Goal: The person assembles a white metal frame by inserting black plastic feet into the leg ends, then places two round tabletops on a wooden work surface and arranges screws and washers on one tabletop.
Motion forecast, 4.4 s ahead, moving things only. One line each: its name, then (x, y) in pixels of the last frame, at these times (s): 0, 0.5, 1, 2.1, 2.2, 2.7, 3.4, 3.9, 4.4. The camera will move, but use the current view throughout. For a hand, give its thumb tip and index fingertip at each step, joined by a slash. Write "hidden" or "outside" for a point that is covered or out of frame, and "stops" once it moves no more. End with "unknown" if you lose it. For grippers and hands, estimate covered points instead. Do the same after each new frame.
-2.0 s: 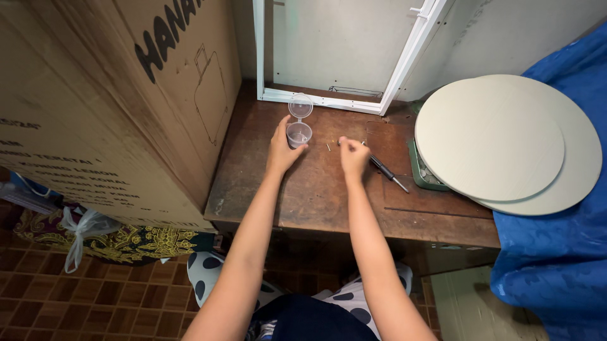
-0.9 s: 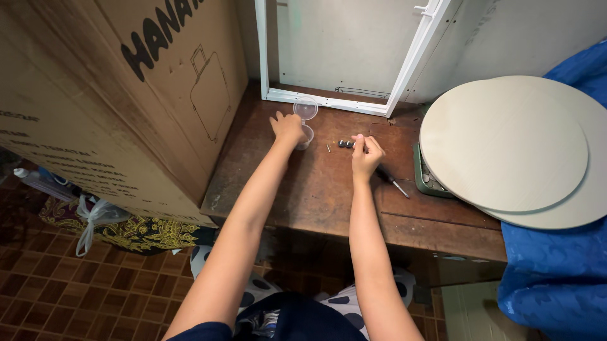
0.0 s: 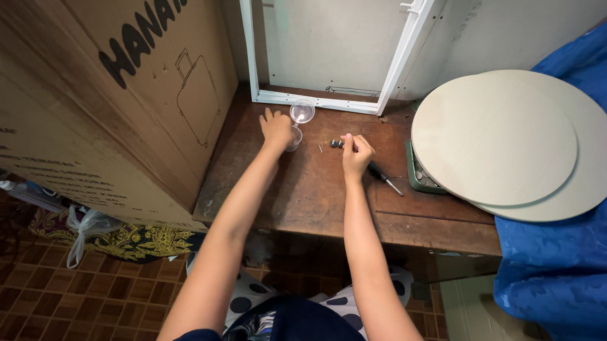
left hand: (293, 137)/(286, 124) (315, 145)/(312, 142) (312, 168)/(315, 160) (318, 165)/(314, 150) (319, 166)/(316, 150) (320, 164)/(317, 147) (313, 163)/(316, 146) (289, 133)/(287, 131) (308, 156)/(293, 125)
right hand: (349, 133)/(344, 137) (347, 134)/(343, 137) (354, 134)/(348, 138) (328, 148)/(330, 148) (326, 148)/(329, 148) (324, 150)/(326, 150) (354, 136)/(353, 134) (373, 134)/(370, 131) (333, 138)/(324, 134)

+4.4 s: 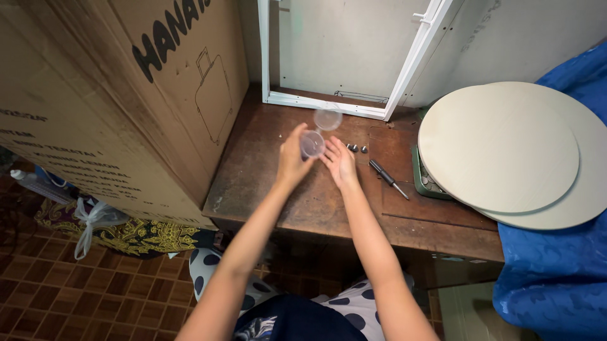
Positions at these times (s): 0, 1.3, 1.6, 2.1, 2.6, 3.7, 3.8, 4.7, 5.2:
clear plastic cup with hinged lid: (312, 144) (297, 131) (295, 137) (295, 128) (295, 128) (295, 128) (295, 128) (273, 131) (264, 139)
left hand: (316, 157)/(303, 126) (306, 141)/(282, 118) (301, 148)/(282, 118) (333, 182)/(317, 157) (320, 166)/(319, 151) (315, 166)/(316, 156) (316, 165)/(317, 154) (280, 140)/(268, 135) (274, 147)/(260, 140)
right hand: (339, 142)/(331, 138) (355, 146)/(349, 135) (381, 148)/(371, 135) (371, 152)/(372, 135) (359, 151)/(360, 130) (338, 166)/(333, 156) (332, 172)/(332, 160) (313, 161)/(312, 151) (312, 169)/(323, 148)

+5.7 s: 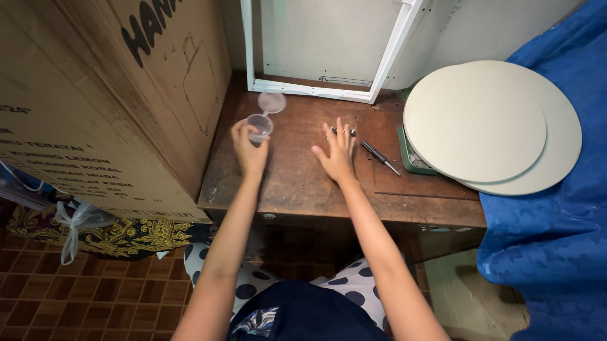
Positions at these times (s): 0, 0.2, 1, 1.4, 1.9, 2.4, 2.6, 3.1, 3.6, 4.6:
clear plastic cup with hinged lid: (258, 128) (312, 143) (414, 188) stops
smaller round cream tabletop: (475, 123) (475, 123) (475, 123) (471, 128) (473, 126) (495, 92) (524, 63) (297, 131) (249, 169) (259, 167)
left hand: (269, 139)/(256, 133) (314, 157)/(301, 137) (374, 185)/(365, 153) (422, 104)/(405, 105) (406, 104)/(403, 103) (425, 70)/(423, 66) (435, 56)/(431, 47) (273, 190)/(255, 169) (247, 227)/(214, 203) (245, 218)/(217, 196)
right hand: (313, 148)/(326, 126) (338, 149)/(337, 136) (492, 174)/(493, 172) (523, 142)/(551, 147) (524, 139)/(534, 147) (544, 131)/(551, 124) (565, 116)/(577, 102) (355, 85)/(353, 71) (296, 119)/(286, 106) (328, 148)/(331, 133)

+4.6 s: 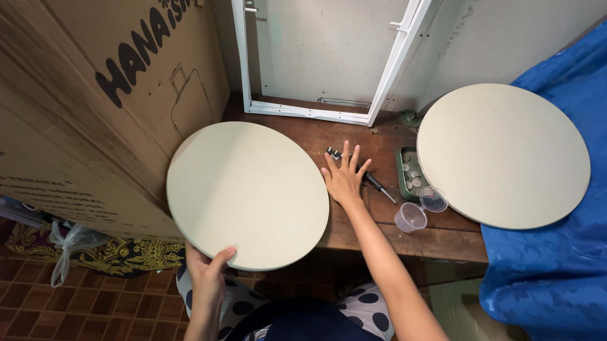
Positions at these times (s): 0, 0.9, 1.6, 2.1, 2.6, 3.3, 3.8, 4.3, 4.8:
smaller round cream tabletop: (248, 195) (267, 180) (269, 174) stops
left hand: (231, 249)/(205, 224) (233, 212)/(225, 211) (215, 189)/(213, 198) (217, 197)/(204, 203) (275, 208)/(271, 198) (325, 190)/(326, 178) (279, 200)/(280, 192) (262, 199)/(261, 195) (262, 199)/(261, 196)
right hand: (323, 169)/(326, 154) (333, 168)/(334, 163) (333, 165)/(334, 161) (378, 151)/(379, 145) (519, 228)/(544, 236) (371, 182)/(370, 176) (336, 161)/(337, 159) (266, 153)/(264, 151) (346, 151)/(347, 146)

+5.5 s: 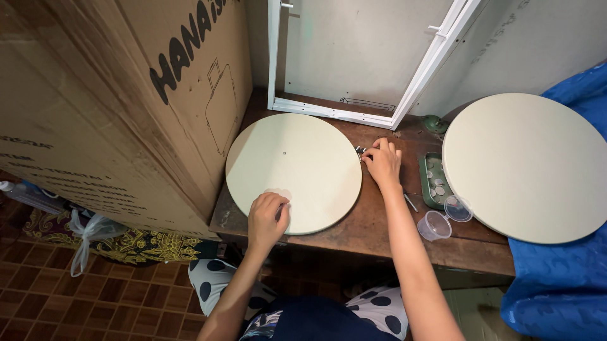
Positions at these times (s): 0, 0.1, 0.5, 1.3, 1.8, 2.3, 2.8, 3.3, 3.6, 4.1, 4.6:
short metal screw: hidden (359, 149) (289, 152) (290, 153) (290, 153) (290, 153) (290, 153) (290, 153) (290, 153) hidden hidden
long silver screws: hidden hidden hidden hidden hidden (308, 155) (295, 156) stops
left hand: (286, 206)/(285, 203) (286, 206)/(284, 203) (285, 205)/(284, 202) (286, 207)/(284, 203) (286, 208)/(285, 205) (286, 204)/(285, 202) (286, 206)/(285, 202) (286, 202)/(286, 198) (287, 176)/(284, 164) (291, 162)/(288, 154) (286, 161)/(283, 153)
right hand: (364, 158)/(365, 156) (358, 155)/(360, 153) (292, 157)/(291, 154) (359, 161)/(363, 158) (365, 164)/(364, 165) (310, 157)/(312, 156) (298, 156)/(301, 156) (299, 158)/(303, 160) (299, 160)/(299, 160) (296, 162)/(295, 161) (355, 150)/(348, 135)

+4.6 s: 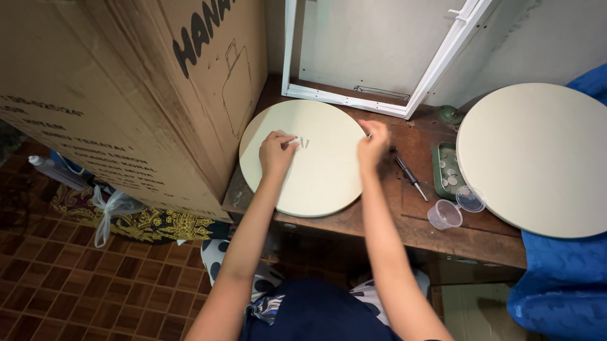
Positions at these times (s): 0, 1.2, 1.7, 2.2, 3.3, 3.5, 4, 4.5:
black plastic foot: (393, 150) (393, 150) (393, 150) (393, 150) (394, 153) (395, 154) (337, 133) (322, 129)
left hand: (297, 145)/(293, 138) (307, 144)/(306, 127) (295, 130)/(293, 123) (297, 131)/(295, 126) (319, 149)/(326, 144) (318, 159)/(319, 158) (286, 134)/(288, 134) (289, 135)/(292, 127)
right hand: (367, 137)/(360, 122) (306, 141)/(304, 130) (305, 133)/(306, 128) (307, 134)/(306, 125) (393, 144)/(392, 137) (395, 153)/(394, 148) (339, 133)/(339, 126) (323, 136)/(321, 121)

